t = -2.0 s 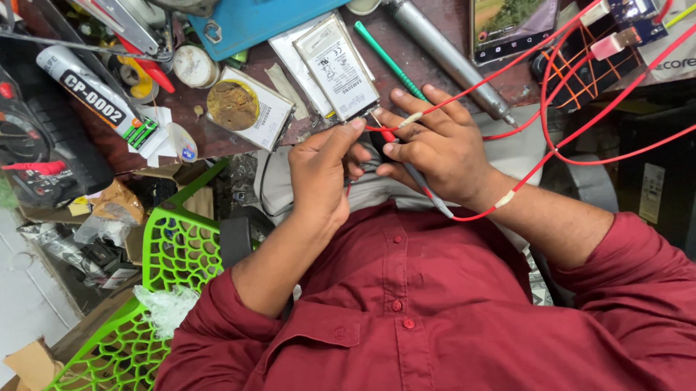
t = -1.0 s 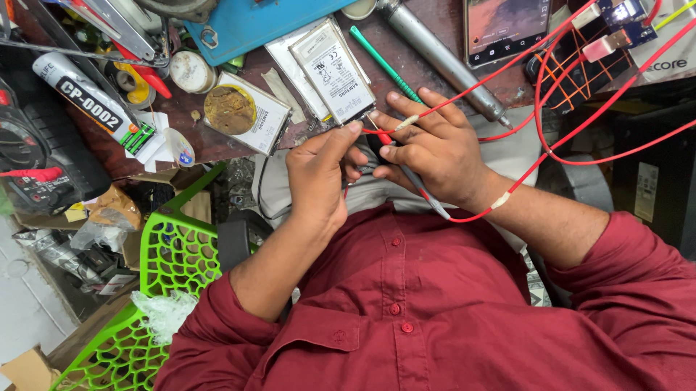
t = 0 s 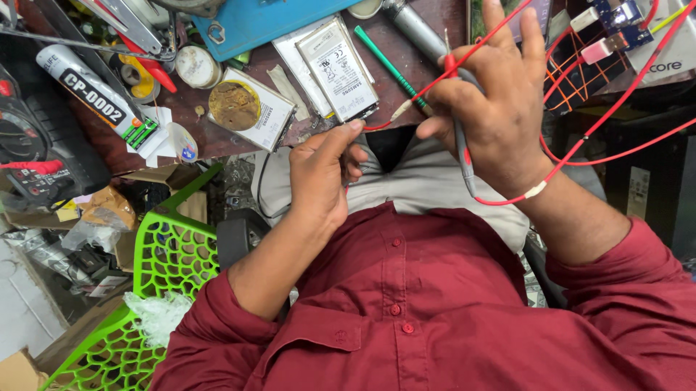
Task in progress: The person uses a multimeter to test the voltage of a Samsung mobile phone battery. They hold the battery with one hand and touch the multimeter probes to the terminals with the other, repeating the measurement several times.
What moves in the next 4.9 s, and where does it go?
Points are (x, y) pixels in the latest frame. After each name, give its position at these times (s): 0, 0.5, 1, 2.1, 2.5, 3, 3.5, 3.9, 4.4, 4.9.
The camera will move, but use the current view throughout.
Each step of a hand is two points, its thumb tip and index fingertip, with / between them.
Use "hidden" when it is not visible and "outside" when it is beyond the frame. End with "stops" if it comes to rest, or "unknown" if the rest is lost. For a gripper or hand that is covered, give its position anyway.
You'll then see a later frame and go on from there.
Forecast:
red and grey test probe: (461, 136) (469, 130) (431, 177) (364, 162) (356, 129) (378, 103) (398, 102) (391, 106) (425, 100) (453, 116)
red wire with taped joint: (401, 110) (402, 108) (419, 113) (359, 104) (352, 70) (368, 45) (388, 41) (384, 43) (414, 39) (444, 53)
left hand: (352, 128)/(360, 134) (355, 121)/(362, 127) (364, 122)/(371, 128) (294, 114)/(304, 126) (281, 82)/(290, 96) (291, 56)/(302, 72) (310, 50)/(322, 64) (309, 52)/(319, 66) (336, 51)/(345, 65) (366, 61)/(373, 77)
right hand: (412, 130)/(437, 91) (420, 123)/(441, 86) (400, 153)/(412, 150) (325, 135)/(336, 129) (313, 98)/(324, 87) (337, 75)/(350, 57) (359, 76)/(376, 57) (353, 75)/(372, 60) (380, 68)/(405, 54) (408, 90)/(434, 74)

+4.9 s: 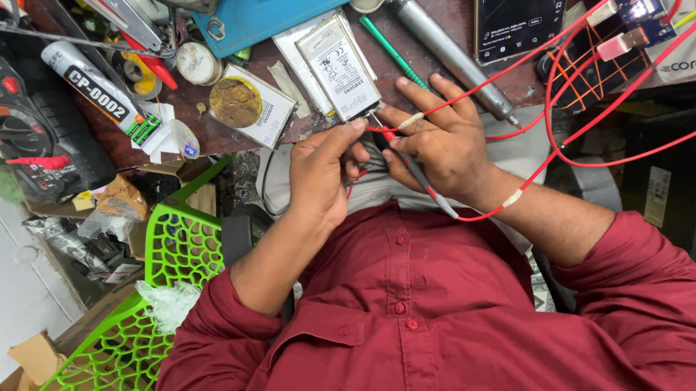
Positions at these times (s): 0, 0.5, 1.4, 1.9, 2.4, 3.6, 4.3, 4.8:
red and grey test probe: (415, 171) (432, 173) (439, 173) (467, 188) (478, 188) (453, 182) (410, 193) (420, 200)
red wire with taped joint: (412, 121) (428, 123) (435, 125) (461, 138) (467, 135) (444, 125) (403, 140) (411, 147)
left hand: (355, 125)/(361, 135) (373, 129)/(379, 137) (382, 129)/(387, 136) (406, 139)/(409, 148) (408, 136)/(412, 146) (379, 129)/(385, 135) (342, 144)/(349, 150) (352, 150)/(358, 156)
right hand: (385, 149)/(402, 142) (402, 149)/(420, 146) (409, 147)/(429, 147) (438, 161)/(457, 163) (446, 160)/(466, 161) (418, 152)/(438, 150) (378, 166)/(394, 163) (388, 173)/(405, 172)

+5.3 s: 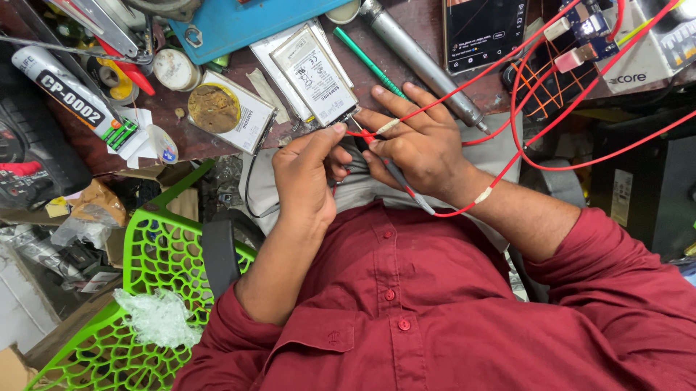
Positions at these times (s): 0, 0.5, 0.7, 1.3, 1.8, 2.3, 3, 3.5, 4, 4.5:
red and grey test probe: (396, 174) (376, 179) (377, 180) (366, 177) (353, 170) (344, 170) (344, 168) (336, 166) (330, 166) (330, 166)
red wire with taped joint: (388, 127) (371, 133) (372, 134) (361, 134) (350, 128) (343, 128) (340, 126) (334, 126) (327, 125) (327, 125)
left hand: (336, 129)/(342, 136) (319, 135)/(326, 142) (320, 137)/(326, 143) (309, 136)/(315, 145) (298, 133)/(306, 140) (291, 132)/(298, 139) (291, 130)/(298, 137) (284, 130)/(291, 137) (278, 129)/(285, 136) (277, 130)/(284, 136)
right hand: (367, 148)/(383, 146) (348, 154)/(364, 153) (348, 155)/(364, 154) (333, 162)/(353, 153) (320, 158)/(342, 146) (312, 153)/(332, 145) (311, 149)/(329, 143) (306, 148)/(323, 142) (299, 148)/(316, 141) (299, 147)/(316, 143)

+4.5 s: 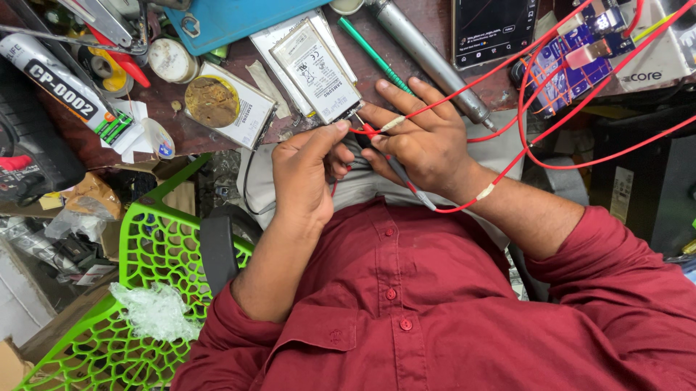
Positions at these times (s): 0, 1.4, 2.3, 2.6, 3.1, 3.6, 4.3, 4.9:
red and grey test probe: (398, 168) (396, 173) (387, 170) (387, 171) (388, 172) (390, 177) (389, 230) (436, 240)
red wire with taped joint: (393, 123) (392, 128) (386, 127) (387, 127) (386, 128) (384, 131) (379, 163) (420, 175)
left hand: (338, 127)/(344, 135) (338, 132)/(344, 139) (331, 129)/(337, 138) (332, 130)/(338, 137) (332, 131)/(338, 138) (331, 134)/(335, 141) (320, 168)/(323, 177) (354, 179)/(360, 188)
right hand: (362, 147)/(386, 142) (362, 151)/(386, 147) (354, 149)/(377, 143) (354, 153)/(376, 146) (355, 152)/(377, 148) (361, 156)/(374, 151) (355, 207)/(370, 200) (395, 213)/(416, 208)

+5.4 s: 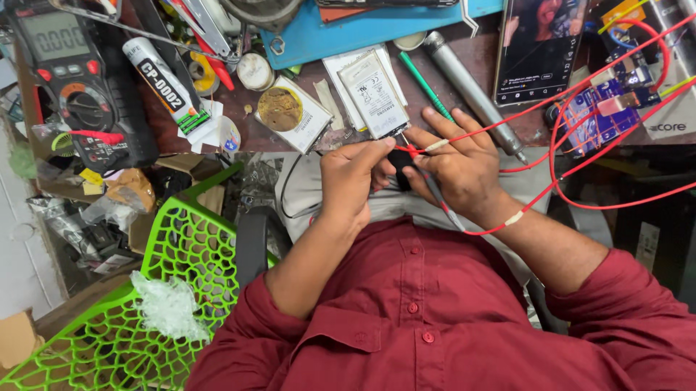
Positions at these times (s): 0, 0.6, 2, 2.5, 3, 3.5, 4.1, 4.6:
red and grey test probe: (433, 189) (436, 182) (436, 180) (437, 177) (437, 172) (437, 178) (437, 186) (462, 192)
red wire with taped joint: (436, 146) (437, 140) (438, 138) (439, 135) (438, 131) (440, 132) (438, 135) (427, 138)
left hand: (386, 141)/(389, 157) (386, 136)/(389, 149) (386, 135)/(389, 148) (387, 132)/(390, 144) (386, 127)/(389, 140) (389, 127)/(392, 139) (385, 134)/(388, 145) (375, 141)/(381, 145)
right hand: (407, 165)/(424, 165) (409, 159)/(427, 157) (408, 158)/(431, 153) (407, 154)/(430, 150) (407, 150)/(430, 146) unknown

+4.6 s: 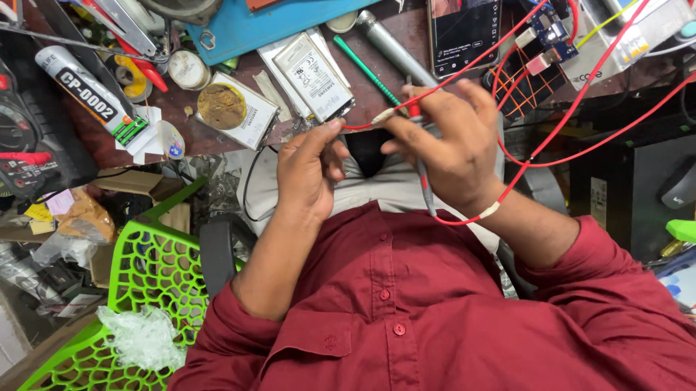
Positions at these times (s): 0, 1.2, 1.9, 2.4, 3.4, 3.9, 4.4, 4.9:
red and grey test probe: (421, 161) (427, 142) (422, 138) (416, 133) (400, 131) (400, 184) (383, 160) (378, 152)
red wire with taped joint: (383, 116) (385, 112) (386, 111) (379, 112) (369, 105) (379, 110) (360, 133) (355, 125)
left hand: (333, 125)/(340, 129) (333, 112)/(344, 117) (335, 112)/(346, 116) (331, 119)/(341, 121) (322, 115)/(333, 117) (326, 116)/(338, 120) (308, 128)/(334, 125) (326, 128)/(337, 133)
right hand: (383, 146)/(389, 120) (390, 121)/(409, 98) (387, 126)/(399, 105) (379, 122)/(401, 102) (360, 116)/(372, 100) (361, 179)/(368, 168) (356, 138)/(366, 142) (357, 133)/(360, 136)

